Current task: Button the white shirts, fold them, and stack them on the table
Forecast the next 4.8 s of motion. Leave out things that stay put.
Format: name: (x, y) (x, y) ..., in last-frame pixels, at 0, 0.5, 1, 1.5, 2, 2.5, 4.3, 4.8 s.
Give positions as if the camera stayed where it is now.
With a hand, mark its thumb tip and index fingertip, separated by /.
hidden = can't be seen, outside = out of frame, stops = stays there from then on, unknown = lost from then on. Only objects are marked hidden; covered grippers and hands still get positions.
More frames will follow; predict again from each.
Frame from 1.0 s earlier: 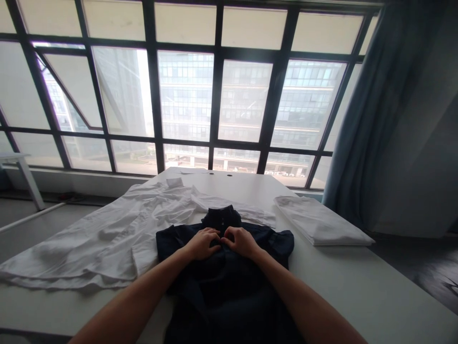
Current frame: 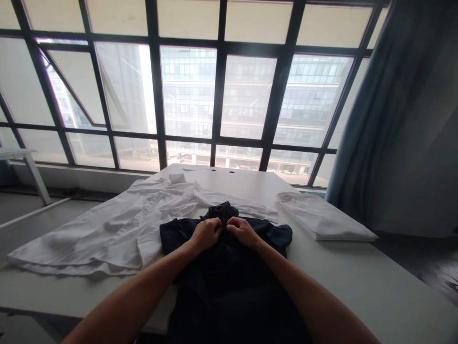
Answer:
dark navy shirt: (229, 284) (231, 285) (229, 287) (229, 287) (230, 290) (230, 291) (168, 251) (131, 204)
left hand: (221, 228)/(222, 227) (220, 234)/(225, 234) (219, 235)/(223, 235) (221, 236)/(225, 235) (225, 236)/(224, 236) (226, 231)/(226, 232) (122, 150)/(110, 154) (135, 142)/(122, 134)
right hand: (228, 225)/(226, 227) (229, 233)/(226, 236) (227, 234)/(226, 235) (231, 232)/(229, 235) (229, 230)/(229, 232) (230, 226)/(231, 231) (249, 214)/(254, 215) (203, 177)/(206, 168)

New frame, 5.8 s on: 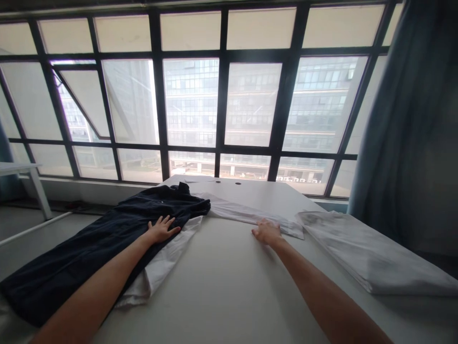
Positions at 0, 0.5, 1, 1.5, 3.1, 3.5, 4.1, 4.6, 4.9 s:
white long-sleeved shirt: (372, 251) (372, 243) (258, 293) outside outside outside outside outside outside
left hand: (179, 227)/(175, 218) (178, 233)/(178, 236) unknown
right hand: (253, 229)/(257, 224) (357, 254)/(353, 253) (318, 302)/(289, 276) (276, 283)/(276, 258) (278, 296)/(282, 298) unknown

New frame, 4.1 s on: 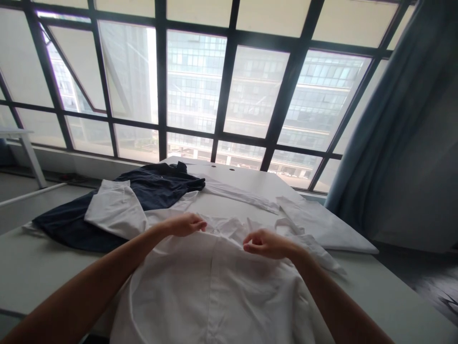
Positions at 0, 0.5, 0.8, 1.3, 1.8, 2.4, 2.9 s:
right hand: (243, 248)/(246, 249) (239, 222)/(243, 236) (241, 216)/(244, 222) (246, 223)/(246, 221) (249, 222)/(248, 221) (262, 214)/(264, 215) (261, 218)/(261, 233)

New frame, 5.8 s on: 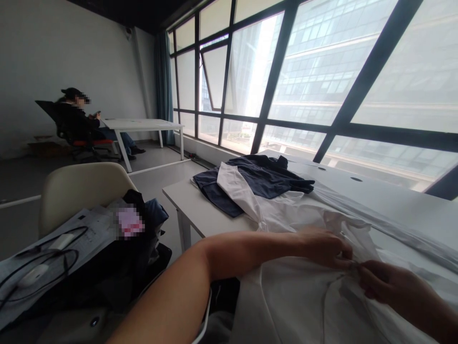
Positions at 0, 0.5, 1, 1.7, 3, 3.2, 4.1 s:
white long-sleeved shirt: (318, 291) (319, 298) (333, 307) (316, 332) (322, 336) (321, 332) (328, 321)
left hand: (354, 268)/(345, 263) (370, 267)/(370, 265) (320, 208)/(319, 208) (334, 256)/(322, 253) (344, 263)/(328, 265) (340, 257)/(333, 261) (306, 214)/(297, 207)

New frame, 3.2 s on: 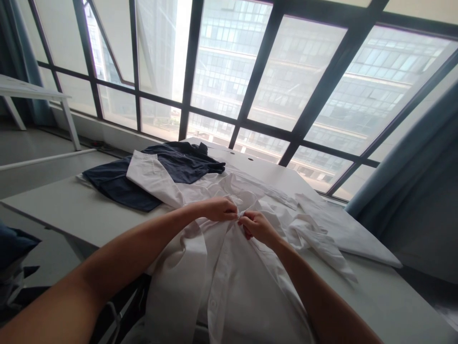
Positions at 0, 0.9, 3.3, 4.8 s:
white long-sleeved shirt: (225, 277) (231, 265) (189, 170) (180, 169)
left hand: (235, 217)/(232, 222) (215, 191)/(210, 186) (196, 145)/(194, 137) (180, 164)/(178, 160)
right hand: (240, 220)/(241, 226) (269, 217)/(272, 221) (269, 192)/(271, 185) (334, 245)/(332, 234)

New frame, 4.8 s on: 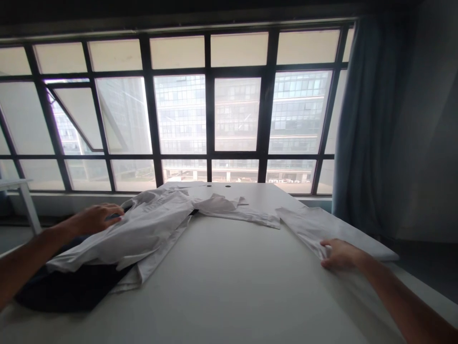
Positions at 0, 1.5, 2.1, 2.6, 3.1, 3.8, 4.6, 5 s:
white long-sleeved shirt: (333, 237) (247, 291) (224, 287) outside outside outside (220, 323) (218, 327)
left hand: (132, 227)/(134, 221) (186, 244)/(186, 239) (190, 256)/(190, 247) (197, 254)/(203, 253) (203, 285)/(196, 279) (211, 291)/(219, 271) (202, 279)/(202, 268) (209, 282)/(212, 277)
right hand: (323, 261)/(318, 246) (267, 273)/(263, 252) (248, 247)/(250, 248) (254, 236)/(252, 245) (224, 298)/(224, 291) (228, 281)/(215, 271) (273, 226)/(271, 218) (207, 287)/(220, 284)

